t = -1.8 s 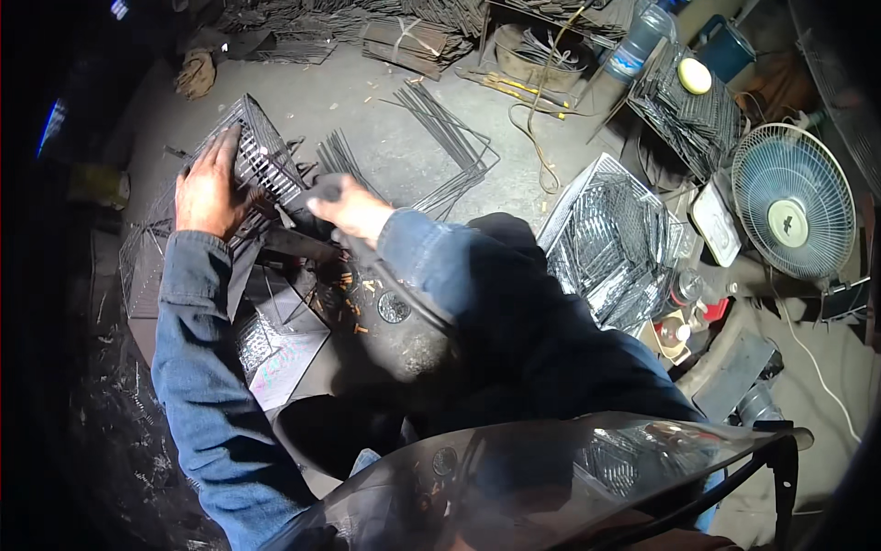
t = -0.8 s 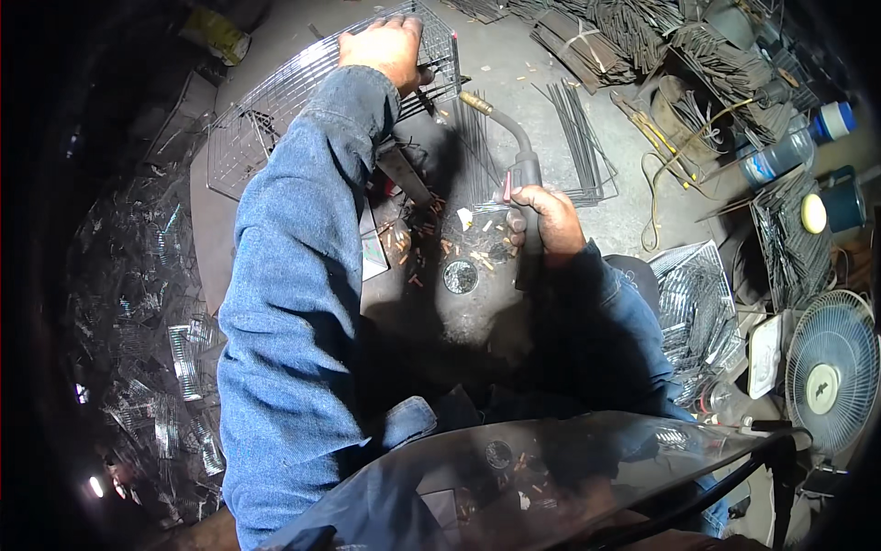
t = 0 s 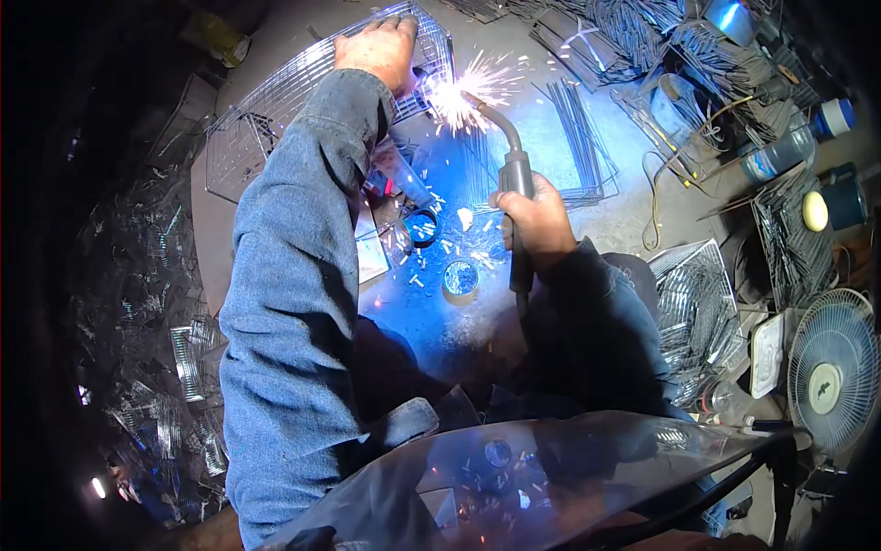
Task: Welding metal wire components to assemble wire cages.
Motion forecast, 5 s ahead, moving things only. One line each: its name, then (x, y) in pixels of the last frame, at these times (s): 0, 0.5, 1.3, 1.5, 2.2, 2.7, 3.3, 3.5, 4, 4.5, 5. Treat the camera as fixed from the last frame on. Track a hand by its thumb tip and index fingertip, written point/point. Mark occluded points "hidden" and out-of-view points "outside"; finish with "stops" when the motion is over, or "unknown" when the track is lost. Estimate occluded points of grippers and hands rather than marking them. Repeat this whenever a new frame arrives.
welding torch: (518, 168) (516, 214) (493, 356) (493, 356) (493, 356) (493, 356) (493, 356) (493, 356) (493, 356) (493, 356) (433, 312)
long wire cage body: (325, 96) (306, 90) (334, 76) (329, 98) (324, 99) (324, 99) (342, 123) (348, 127) (332, 108) (336, 123) (336, 135)
wire mesh end panel: hidden hidden hidden (686, 308) (728, 224) (376, 212) (334, 190) (342, 195) (351, 194) (335, 206) (339, 207)
rotating metal rod jig: (392, 121) (385, 111) (326, 164) (331, 184) (339, 227) stops
left hand: (400, 62)/(410, 25) (421, 65)/(398, 12) (284, 110)/(266, 99) (316, 141)/(279, 132) (482, 317)/(482, 277) (360, 297)/(355, 254) (289, 190)/(287, 155) (307, 211)/(295, 169) (366, 183)/(336, 110) (343, 199)/(320, 124) (330, 193)/(312, 125)
right hand: (503, 196)/(503, 188) (518, 249)/(526, 230) (695, 332)/(708, 330) (693, 332)/(701, 322) (738, 291)/(733, 282) (445, 257)/(443, 245) (376, 162)/(387, 140) (396, 171)/(408, 163) (383, 177)/(389, 169) (423, 250)/(438, 229) (422, 310)/(429, 302)

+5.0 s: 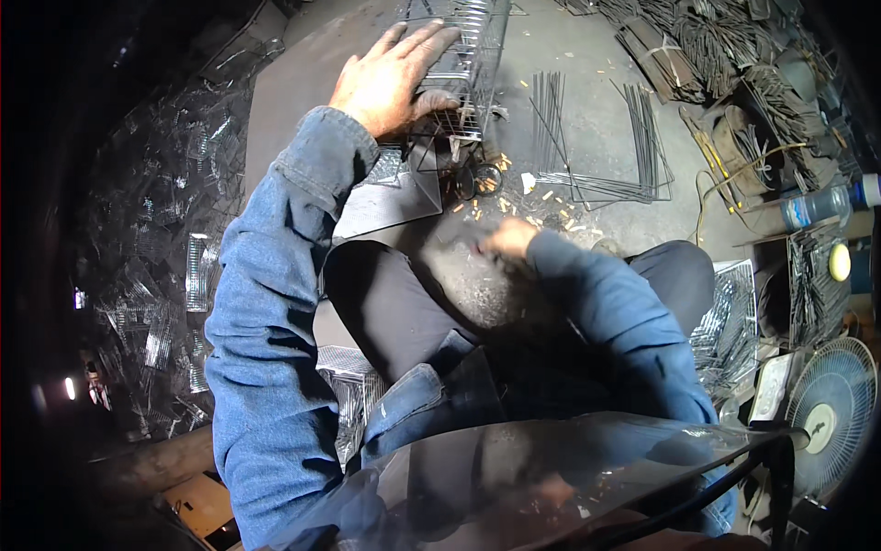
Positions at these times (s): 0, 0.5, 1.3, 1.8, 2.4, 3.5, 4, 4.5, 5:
welding torch: (493, 253) (599, 208) (591, 211) (594, 206) (597, 190) (711, 116) (669, 99) (660, 95) (659, 98)
long wire cage body: (452, 58) (449, 68) (444, 67) (442, 63) (439, 56) (473, 30) (460, 19) stops
wire mesh end panel: (452, 113) (455, 115) (450, 119) (443, 113) (439, 110) (545, 79) (574, 19) stops
rotating metal rod jig: (443, 131) (443, 131) (443, 131) (443, 131) (443, 131) (503, 110) (507, 62) stops
left hand: (445, 99)/(451, 32) (439, 101)/(448, 31) (435, 109)/(444, 31) (441, 110)/(446, 37) (443, 107)/(437, 44) (525, 103)/(513, 27) (526, 41)/outside (537, 34)/outside (537, 36)/(563, 2)
right hand: (478, 251)/(483, 248) (598, 236)/(580, 227) (582, 240)/(576, 237) (587, 243)/(570, 220) (584, 240)/(574, 217) (698, 134)/(679, 128) (645, 135)/(639, 122) (638, 135)/(636, 123) (635, 140)/(635, 122)

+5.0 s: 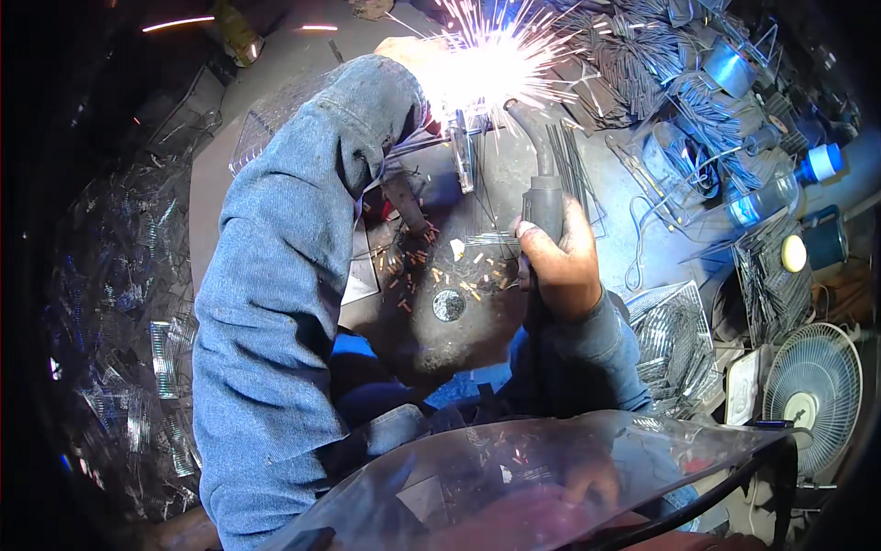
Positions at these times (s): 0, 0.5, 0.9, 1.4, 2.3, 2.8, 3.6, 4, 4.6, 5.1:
welding torch: (545, 189) (562, 183) (545, 208) (549, 209) (562, 204) (558, 205) (483, 228) (480, 221) (509, 276) (492, 332)
long wire cage body: (358, 103) (354, 104) (355, 103) (352, 107) (356, 106) (354, 108) outside (150, 92) hidden hidden
wire mesh end panel: (468, 91) (471, 84) (471, 83) (466, 84) (470, 82) (468, 80) outside outside hidden hidden
long wire cage body: hidden hidden hidden hidden hidden hidden (193, 411) (193, 411) (193, 411) (217, 396)
left hand: (430, 120)/(457, 72) (433, 115)/(435, 66) (431, 115)/(438, 65) (423, 95)/(435, 60) (425, 110)/(433, 63) (423, 110)/(436, 61) outside (103, 155)/(99, 165) (308, 469)/(304, 474) (250, 397)/(251, 393)
right hand: (531, 227)/(532, 204) (542, 225)/(537, 209) (532, 240)/(528, 225) (537, 240)/(535, 232) (562, 232)/(542, 240) (551, 236)/(543, 233) (491, 257)/(487, 249) (491, 256)/(486, 247) (531, 306)/(529, 301) (504, 359)/(503, 346)

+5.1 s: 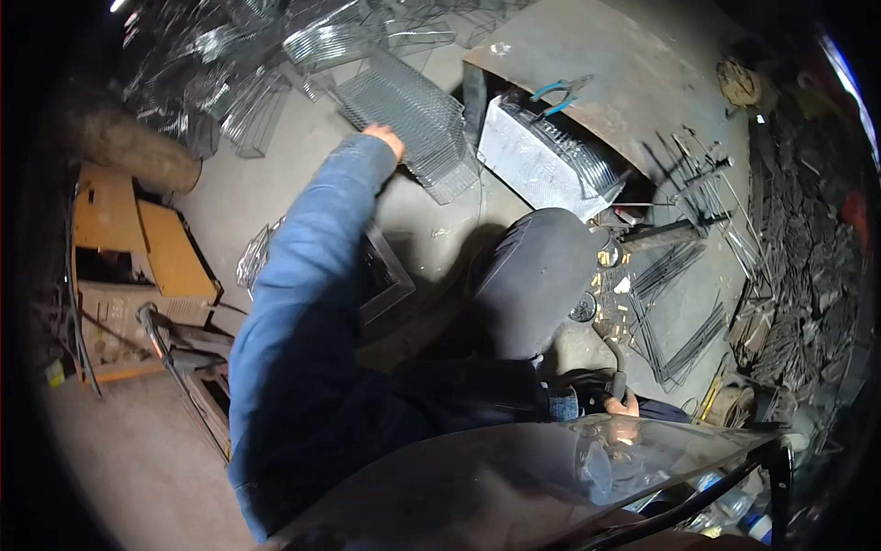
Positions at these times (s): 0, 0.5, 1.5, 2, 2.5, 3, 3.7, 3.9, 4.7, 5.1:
welding torch: (619, 372) (621, 349) (593, 370) (579, 380) stops
long wire cage body: (406, 121) (580, 46) (769, 194) (766, 213) (764, 203) (766, 199) (762, 212) (773, 214) stops
rotating metal rod jig: (709, 193) (709, 193) (709, 193) (709, 193) (709, 193) (709, 193) (709, 193) (725, 227) (727, 252) (733, 274)
left hand: (392, 152)/(392, 149) outside (735, 113)/(720, 111) (713, 146)/(697, 142) (718, 141)/(700, 134) (720, 128)/(699, 113) (717, 167)/(705, 161) (718, 210)/(700, 196) (329, 313)/(318, 302) (302, 299)/(296, 288)
right hand: (610, 396)/(614, 387) (612, 360)/(626, 338) (809, 266)/(795, 267) (798, 280)/(791, 280) (805, 272)/(797, 272) (808, 266)/(797, 267) (807, 270)/(794, 281) (803, 291)/(801, 290) (739, 299)/(741, 294) (730, 310)/(741, 307)

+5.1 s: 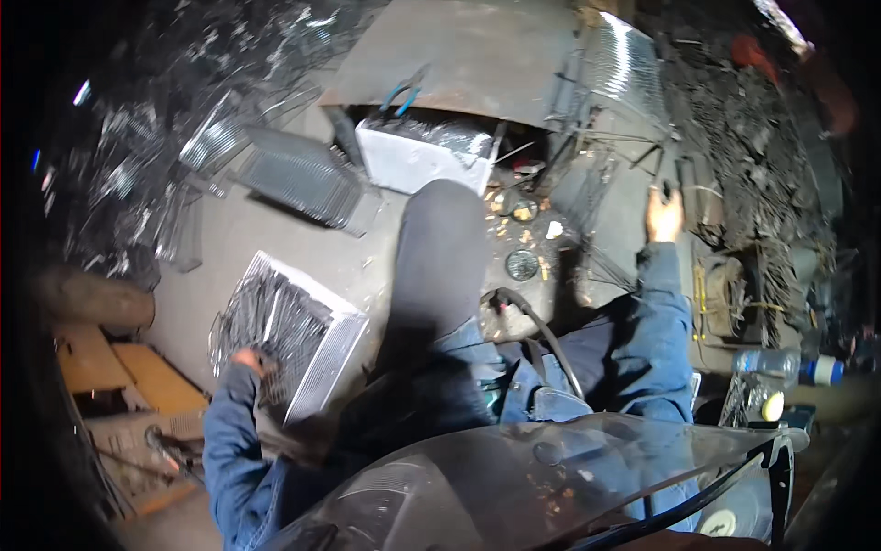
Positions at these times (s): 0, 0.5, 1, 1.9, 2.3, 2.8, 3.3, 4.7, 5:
welding torch: (542, 331) (542, 331) (542, 331) hidden hidden (512, 303) (740, 260) (717, 229) (713, 240)
long wire cage body: (622, 69) (622, 69) (622, 69) (620, 95) stops
wire mesh end panel: (255, 337) (427, 145) (598, 171) (611, 150) stops
left hand: (275, 368)/(266, 362) (377, 125)/(373, 133) (573, 169)/(564, 132) (618, 147)/(640, 114) (612, 142)/(638, 108) (614, 142)/(637, 107) (611, 137)/(633, 103) stops
right hand: (653, 189)/(664, 182) (601, 207)/(603, 191) (603, 220)/(601, 222) (631, 175)/(637, 171) (628, 174)/(634, 169) (500, 316)/(503, 318) (705, 319)/(704, 283) (677, 274)/(670, 263) (680, 282)/(670, 270)

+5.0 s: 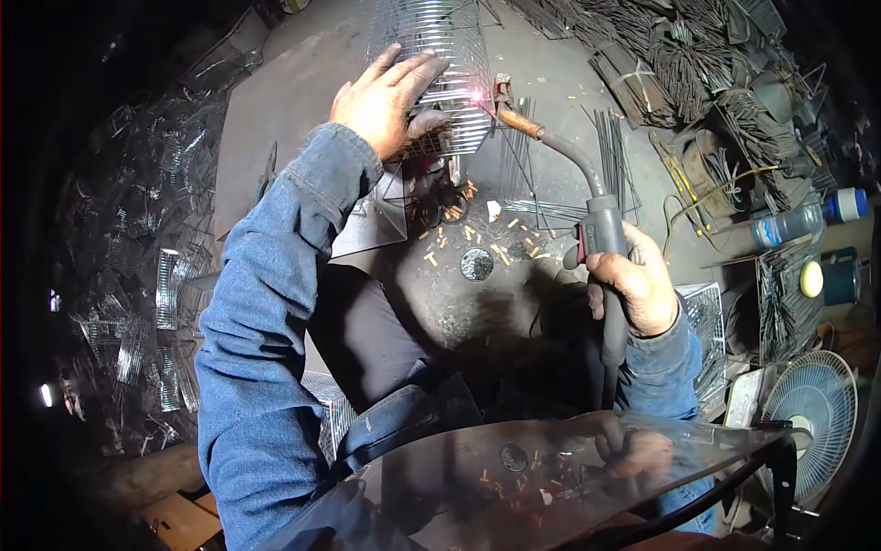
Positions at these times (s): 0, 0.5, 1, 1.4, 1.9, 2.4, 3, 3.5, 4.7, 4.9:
welding torch: (603, 209) (596, 210) (599, 209) (621, 141) (603, 152) (602, 150) (602, 147) (580, 148) (584, 160) (582, 157)
long wire cage body: (429, 62) (428, 61) (427, 64) (429, 36) (410, 50) (408, 52) (409, 52) (414, 47) stops
wire mesh end panel: (449, 128) (446, 127) (445, 130) (507, 80) (534, 46) (533, 46) (531, 46) (529, 51) stops
rotating metal rod jig: (443, 135) (443, 135) (443, 135) (469, 105) (482, 85) stops
left hand: (437, 118)/(445, 63) (435, 117)/(437, 62) (439, 116)/(440, 62) (442, 121)/(497, 43) (533, 71)/(544, 21) (525, 56)/(526, 21) (527, 74)/(541, 11) (509, 66)/(505, 18) (508, 46)/(515, 6) (515, 57)/(515, 11)
right hand: (601, 260)/(588, 243) (592, 261)/(580, 246) (599, 261)/(584, 244) (616, 167)/(602, 154) (590, 182)/(585, 172) (581, 180)/(579, 171) (586, 176)/(581, 164) (572, 167)/(553, 171) (582, 180)/(562, 177) (571, 177)/(562, 178)

